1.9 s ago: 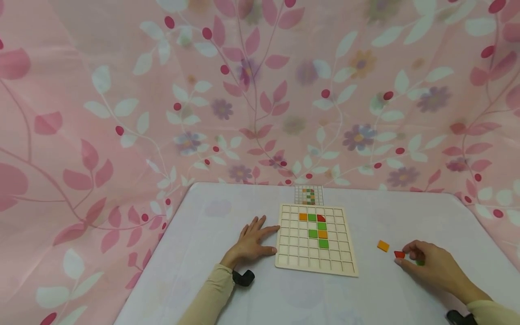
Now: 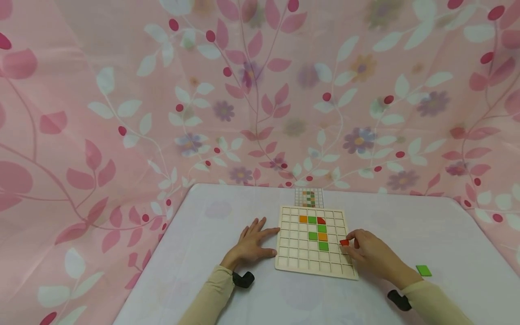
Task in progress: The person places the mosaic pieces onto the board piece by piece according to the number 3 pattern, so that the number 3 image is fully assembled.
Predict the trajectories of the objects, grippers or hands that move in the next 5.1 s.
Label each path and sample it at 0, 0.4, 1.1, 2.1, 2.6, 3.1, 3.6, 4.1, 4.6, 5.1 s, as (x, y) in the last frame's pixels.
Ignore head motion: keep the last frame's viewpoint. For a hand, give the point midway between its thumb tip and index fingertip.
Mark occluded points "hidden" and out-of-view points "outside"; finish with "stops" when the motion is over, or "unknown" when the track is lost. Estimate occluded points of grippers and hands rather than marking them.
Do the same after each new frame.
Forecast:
red quarter-circle mosaic tile: (344, 243) (329, 246) (324, 255) stops
right hand: (344, 246) (328, 251) (325, 258) (324, 262) (323, 262) (331, 260) (379, 259) (434, 277) (427, 278) (424, 273)

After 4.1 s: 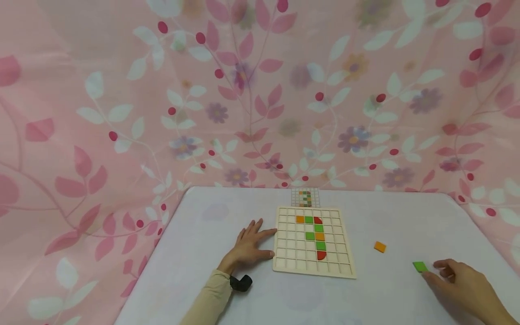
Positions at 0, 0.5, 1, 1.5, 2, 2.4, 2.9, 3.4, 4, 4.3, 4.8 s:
green square mosaic tile: (420, 266) (421, 267) (419, 267) (418, 267) (417, 265) (397, 260) (368, 250) (341, 246) (314, 249) (313, 255) (313, 255)
right hand: (430, 273) (424, 274) (421, 270) (423, 275) (423, 271) (402, 263) (374, 254) (344, 250) (318, 252) (315, 257) (315, 258)

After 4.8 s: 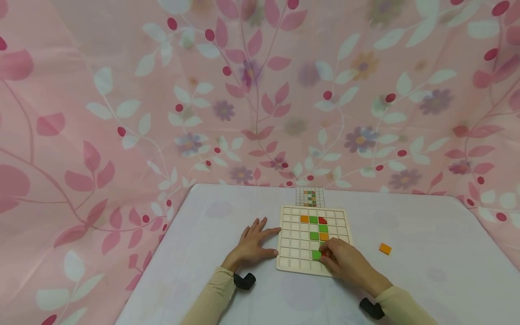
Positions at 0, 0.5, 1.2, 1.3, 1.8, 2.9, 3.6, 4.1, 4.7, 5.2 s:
orange square mosaic tile: (385, 248) (385, 248) (385, 248) (385, 248) (385, 248) (385, 248) (385, 249) (384, 249) (374, 247) (346, 245)
right hand: (319, 258) (318, 258) (317, 258) (317, 258) (317, 257) (394, 246) (390, 252) (389, 253) (377, 250) (349, 249)

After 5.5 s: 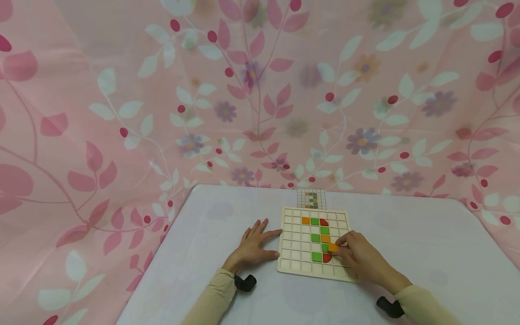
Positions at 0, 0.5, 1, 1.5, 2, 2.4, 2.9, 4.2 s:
orange square mosaic tile: (333, 248) (316, 250) (307, 255) stops
right hand: (336, 250) (316, 255) (309, 259) stops

